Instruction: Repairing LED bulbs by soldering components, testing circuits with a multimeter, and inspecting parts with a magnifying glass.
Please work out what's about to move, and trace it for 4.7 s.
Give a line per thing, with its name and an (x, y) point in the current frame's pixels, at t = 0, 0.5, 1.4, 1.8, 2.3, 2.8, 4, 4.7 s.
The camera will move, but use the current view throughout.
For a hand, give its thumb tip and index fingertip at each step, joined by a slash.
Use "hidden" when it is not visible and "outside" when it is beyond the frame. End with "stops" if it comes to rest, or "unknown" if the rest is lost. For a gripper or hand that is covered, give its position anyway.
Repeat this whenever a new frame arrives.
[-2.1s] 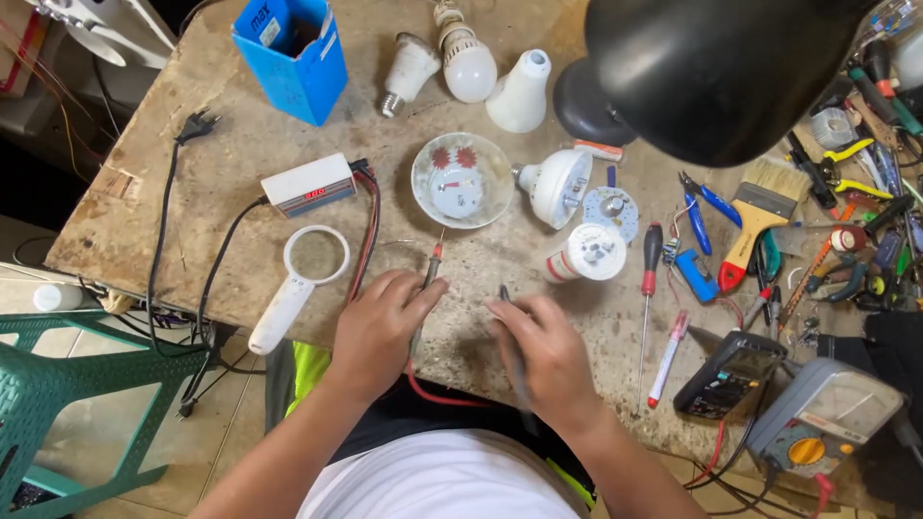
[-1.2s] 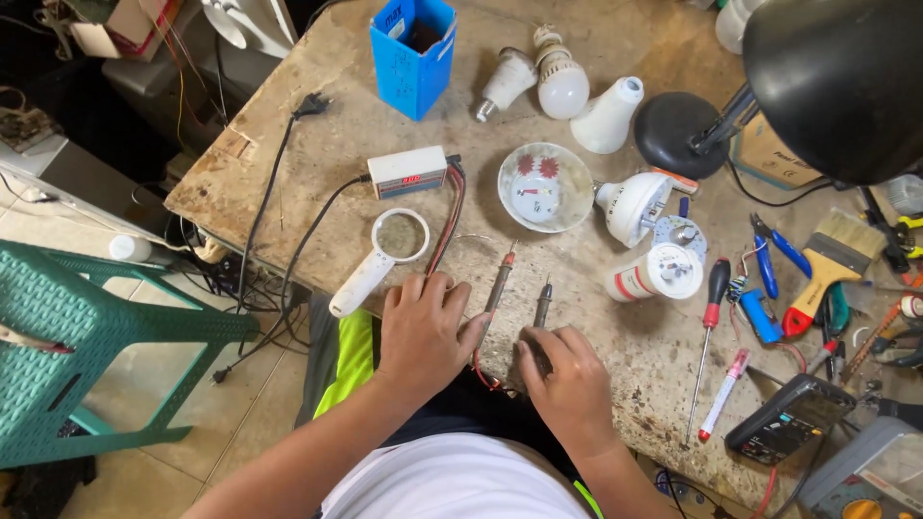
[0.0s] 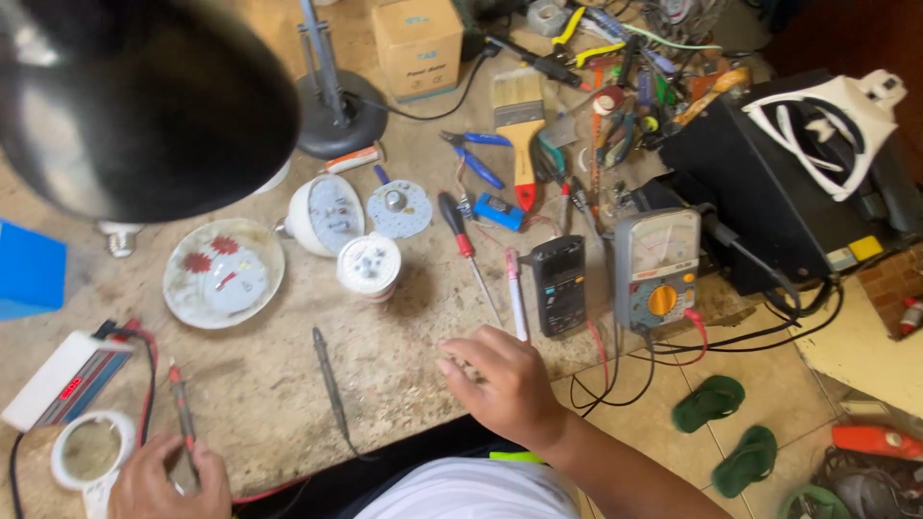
black test probe: (330, 382) (324, 368) (282, 384) (289, 392) stops
opened white cylindrical LED bulb: (369, 268) (369, 268) (369, 268) (368, 264) (388, 302) (388, 303) stops
left hand: (192, 451)/(177, 442) (332, 431)/(324, 398) (303, 407)/(276, 395) (380, 300)/(328, 250) (391, 320)/(358, 282) (390, 320)/(357, 280) (406, 313)/(359, 280) (397, 311)/(355, 281)
right hand: (440, 363)/(441, 350) (571, 302)/(572, 289) (473, 279)/(501, 228) (378, 284)/(382, 228) (401, 294)/(388, 273) (401, 298)/(389, 276) (394, 300)/(370, 296) (396, 310)/(362, 304)

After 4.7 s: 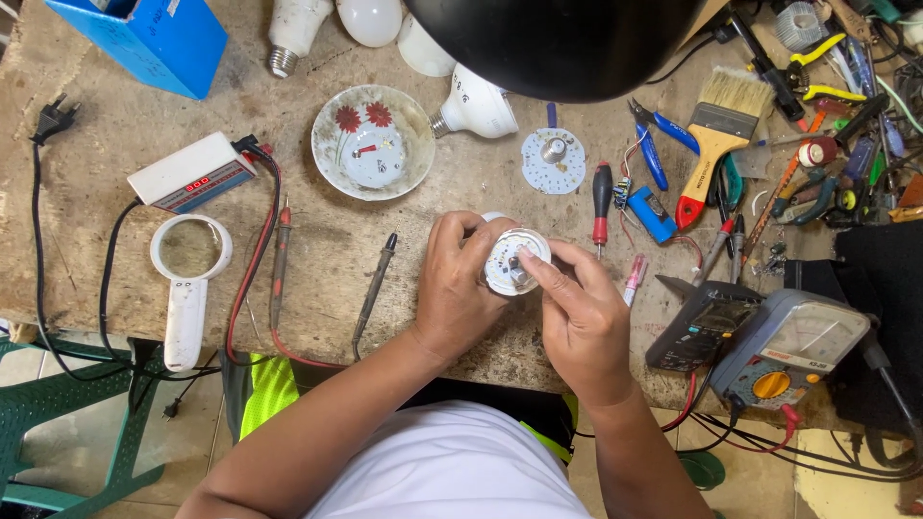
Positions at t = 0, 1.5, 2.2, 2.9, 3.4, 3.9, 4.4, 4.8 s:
opened white cylindrical LED bulb: (516, 262) (471, 269) (472, 270) (473, 269) (474, 272) (476, 274) (476, 275) (425, 213)
blue-handled flush cutters: (655, 133) (856, 36) (556, 269) (528, 252) (525, 258) (530, 258) (529, 259) (592, 270)
left hand: (532, 271)/(513, 224) (504, 292)/(475, 234) (506, 291)/(480, 242) (499, 283)/(476, 237) (494, 282)/(479, 240) (501, 289)/(480, 241) (506, 292)/(481, 242) (473, 238)/(495, 219)
right hand: (547, 274)/(521, 253) (880, 58)/(858, 79) (538, 303)/(603, 300) (513, 278)/(572, 282) (514, 283)/(573, 287) (520, 281)/(580, 289) (519, 286)/(577, 291) (570, 299)/(615, 291)

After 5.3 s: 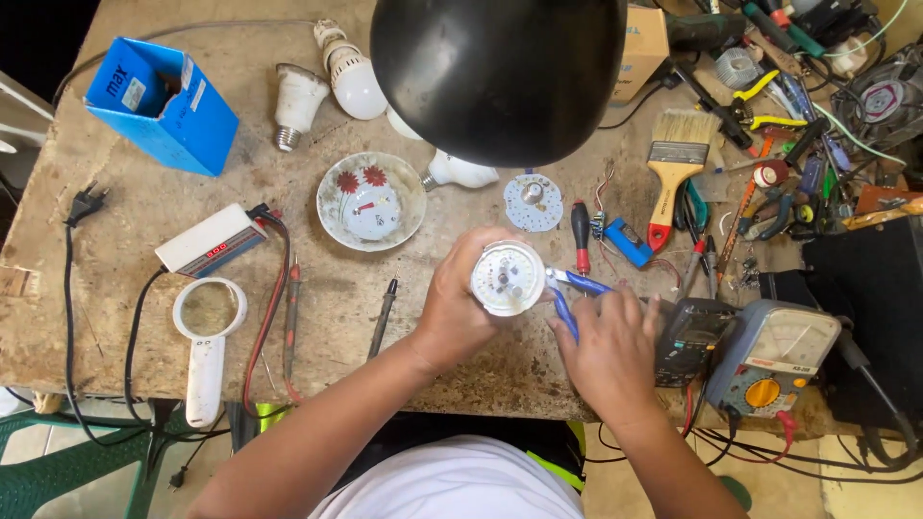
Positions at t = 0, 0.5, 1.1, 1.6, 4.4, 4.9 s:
opened white cylindrical LED bulb: (506, 278) (483, 268) (484, 278) (483, 290) (494, 280) (494, 280)
soldering iron with black handle: (865, 371) (865, 371) (865, 371) (865, 371) hidden (707, 238)
short piece of solder wire: (268, 375) (268, 375) (268, 375) (268, 375) (309, 418) (295, 401)
left hand: (542, 298)/(520, 238) (524, 291)/(492, 239) (525, 301)/(485, 247) (522, 311)/(477, 261) (315, 454)/(326, 441) (322, 430)/(325, 430)
right hand: (556, 321)/(575, 318) (550, 316)/(564, 304) (575, 324)/(589, 298) (730, 341)/(745, 332) (790, 434)/(781, 467) (709, 372)/(750, 323)

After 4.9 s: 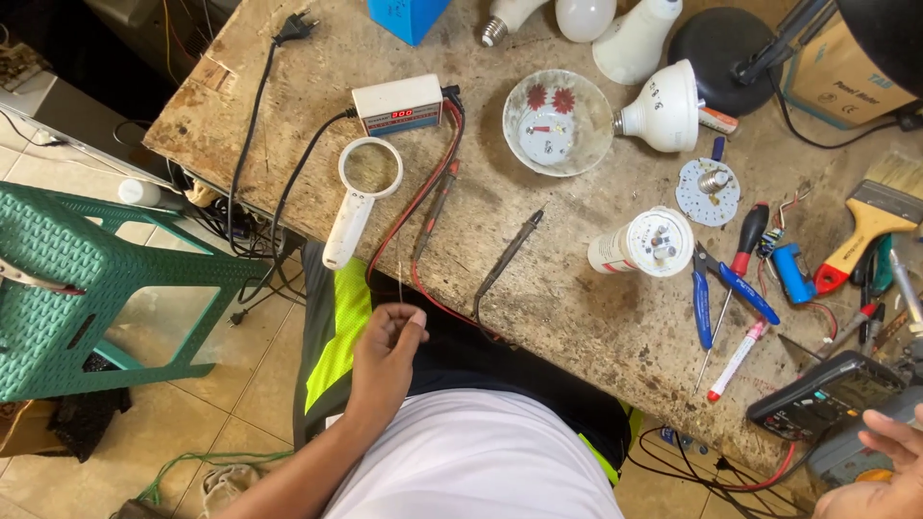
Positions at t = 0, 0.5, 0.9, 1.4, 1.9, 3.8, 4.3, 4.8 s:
soldering iron with black handle: (909, 296) outside outside (863, 268) (841, 280) outside outside outside
short piece of solder wire: (399, 283) (441, 283) (639, 233) (644, 204) (661, 192) (465, 189) (500, 207) (552, 226)
left hand: (420, 317)/(420, 319) (423, 307)/(444, 322) (619, 245)/(624, 241) (636, 217)/(626, 217) (646, 204)/(642, 203) (448, 216)/(448, 223) (485, 209)/(482, 236) (533, 228)/(527, 225)
right hand: (839, 432)/(920, 403) outside outside outside/(895, 276) (880, 289)/(859, 283) outside outside outside

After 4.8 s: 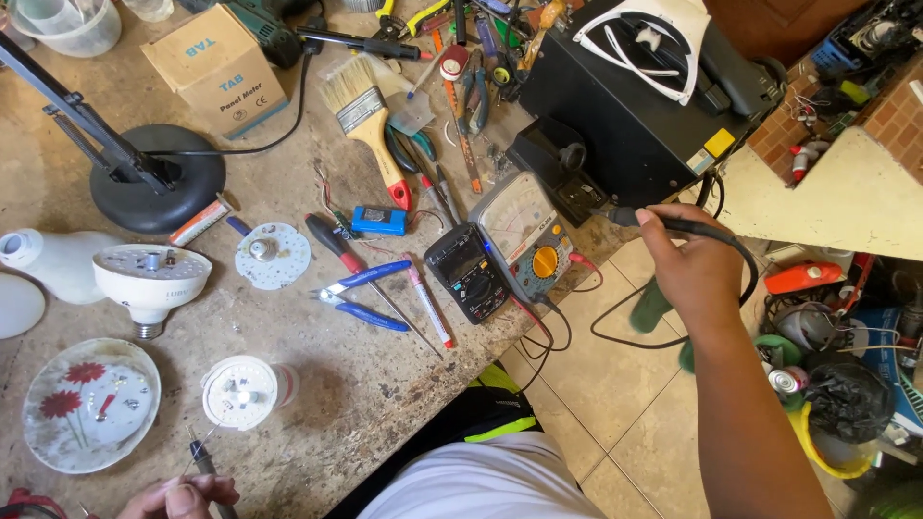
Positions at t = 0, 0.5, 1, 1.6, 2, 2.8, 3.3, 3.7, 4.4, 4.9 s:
soldering iron with black handle: (660, 221) (660, 242) (665, 222) (687, 234) (586, 233) (303, 330) (321, 310) (305, 315) stops
short piece of solder wire: (199, 448) (183, 463) (173, 474) (184, 474) (200, 452) (170, 419) (175, 415) stops
left hand: (176, 487)/(176, 485) (162, 496)/(162, 497) (155, 507)/(156, 505) (159, 510)/(151, 512) (174, 497)/(171, 493) (167, 456)/(164, 452) (174, 446)/(169, 442) (175, 436)/(169, 440) (172, 436)/(168, 436) (176, 433)/(169, 432)
right hand: (646, 217)/(645, 219) (637, 242)/(633, 227) (671, 204)/(667, 222) (713, 215)/(710, 229) (613, 259)/(608, 217) (303, 347)/(294, 322) (319, 323)/(320, 300) (304, 328)/(301, 310) (301, 331)/(298, 311) (298, 335)/(295, 314)

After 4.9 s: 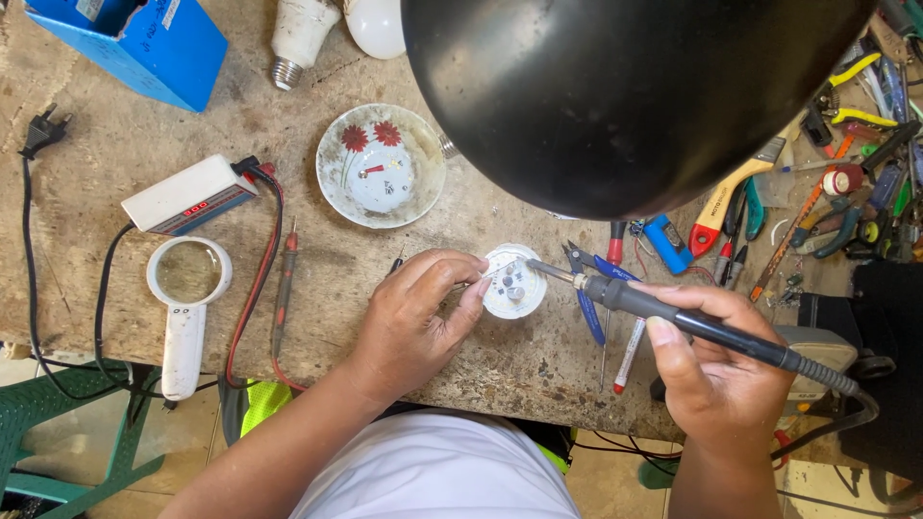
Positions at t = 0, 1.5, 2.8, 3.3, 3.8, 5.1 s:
soldering iron with black handle: (666, 311) (662, 315) (634, 347) (634, 347) (630, 351) (612, 363)
left hand: (483, 285)/(480, 278) (484, 285)/(483, 272) (486, 280)/(481, 276) (487, 276)/(480, 277) (466, 275)/(472, 262) (490, 266)/(492, 257)
right hand: (654, 321)/(660, 299) (651, 328)/(661, 303) (628, 363)/(642, 336) (626, 361)/(638, 336) (624, 362)/(634, 339) (611, 383)/(618, 357)

